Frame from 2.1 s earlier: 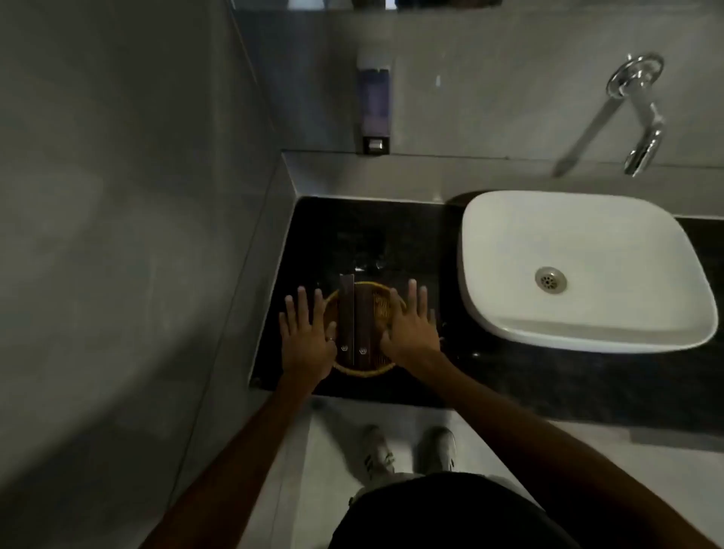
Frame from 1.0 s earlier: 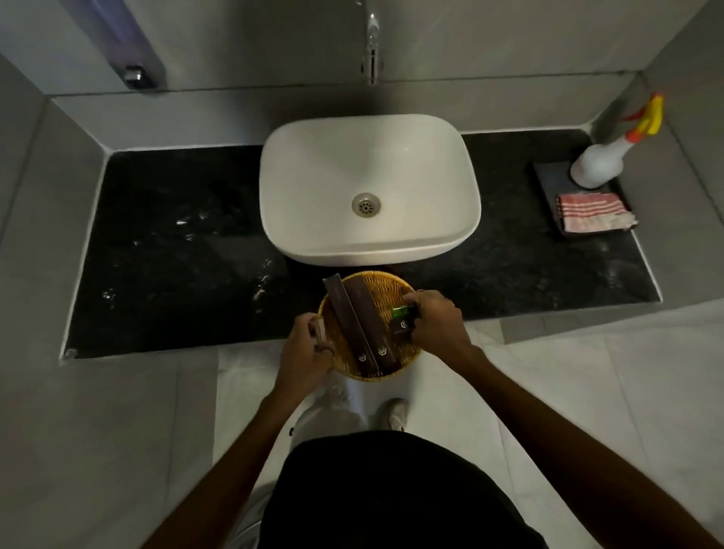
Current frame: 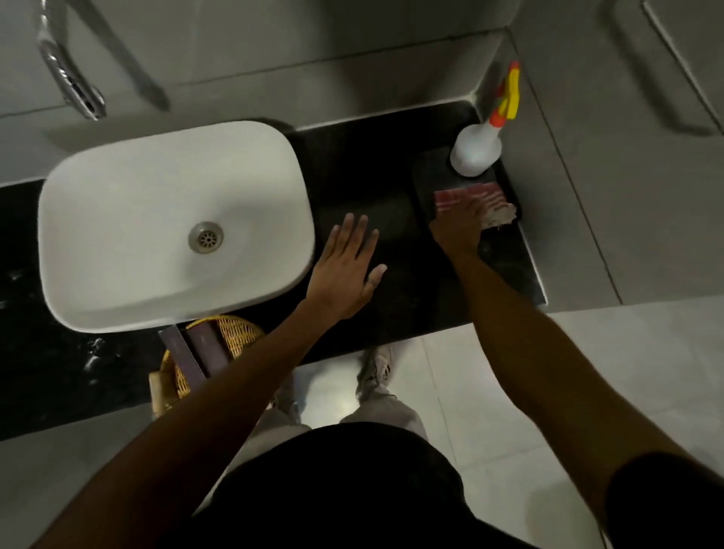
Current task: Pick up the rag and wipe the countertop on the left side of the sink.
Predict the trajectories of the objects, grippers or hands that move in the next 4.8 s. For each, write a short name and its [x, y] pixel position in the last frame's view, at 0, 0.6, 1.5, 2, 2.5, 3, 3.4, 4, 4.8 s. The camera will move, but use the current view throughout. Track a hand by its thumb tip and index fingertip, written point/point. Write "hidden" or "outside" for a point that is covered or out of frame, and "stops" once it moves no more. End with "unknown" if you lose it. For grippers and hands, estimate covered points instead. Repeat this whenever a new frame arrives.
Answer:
red and white striped rag: [475, 205] [320, 198] [74, 394] [98, 354] [42, 267] outside outside outside outside
left hand: [381, 267]/[370, 231] [316, 188]/[336, 187] [28, 389]/[34, 372] [7, 370]/outside [4, 369]/outside outside outside outside outside
right hand: [439, 218]/[469, 201] [312, 215]/[309, 198] [81, 385]/[116, 363] [65, 343]/[120, 326] [11, 275]/[45, 238] outside [37, 310]/[62, 273] [38, 308]/[63, 271] outside/[15, 328]

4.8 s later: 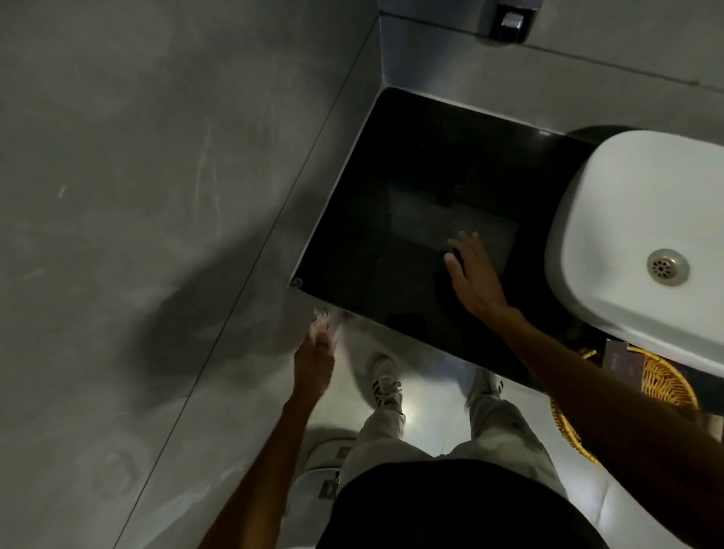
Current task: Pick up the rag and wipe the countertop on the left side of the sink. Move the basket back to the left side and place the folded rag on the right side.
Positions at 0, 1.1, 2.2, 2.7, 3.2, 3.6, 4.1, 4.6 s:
red and white striped rag: [321, 329] [470, 312] [490, 318] [406, 318] [426, 316] [429, 272] [438, 206] [432, 202]
left hand: [322, 336]/[321, 328] [357, 243]/[347, 219] [350, 241]/[344, 223] [356, 236]/[350, 220] [397, 251]/[420, 275] [410, 252]/[415, 252] [428, 211]/[426, 174] [613, 420]/[593, 361]
right hand: [447, 256]/[451, 245] [433, 284]/[489, 291] [457, 337]/[482, 293] [393, 341]/[385, 303] [443, 304]/[415, 295] [461, 267]/[447, 270] [494, 213]/[513, 191] [652, 431]/[683, 401]

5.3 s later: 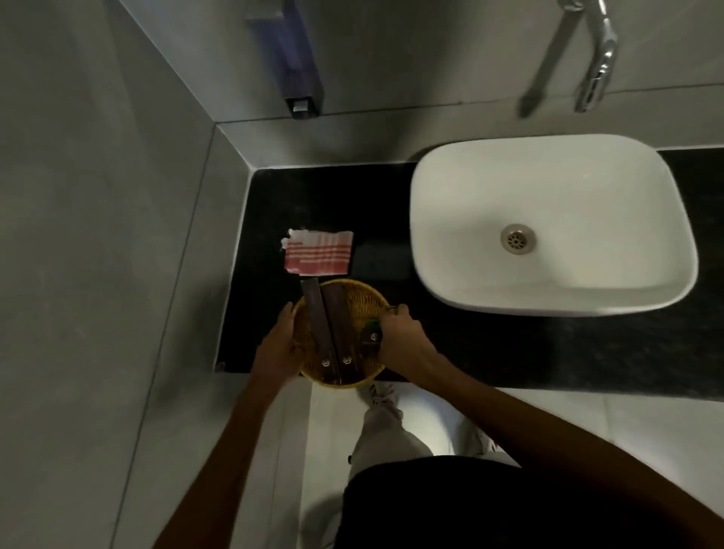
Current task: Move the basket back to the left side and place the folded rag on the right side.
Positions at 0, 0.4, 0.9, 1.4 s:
round wicker basket with toiletry boxes: [343, 333] [319, 320] stops
red and white striped rag: [318, 252] [318, 252] [326, 244] [452, 220]
left hand: [314, 333]/[299, 307] [283, 298]/[263, 277] [318, 246]/[309, 241] [434, 223]/[436, 201]
right hand: [381, 347]/[384, 323] [346, 295]/[359, 285] [326, 229]/[338, 237] [485, 221]/[488, 191]

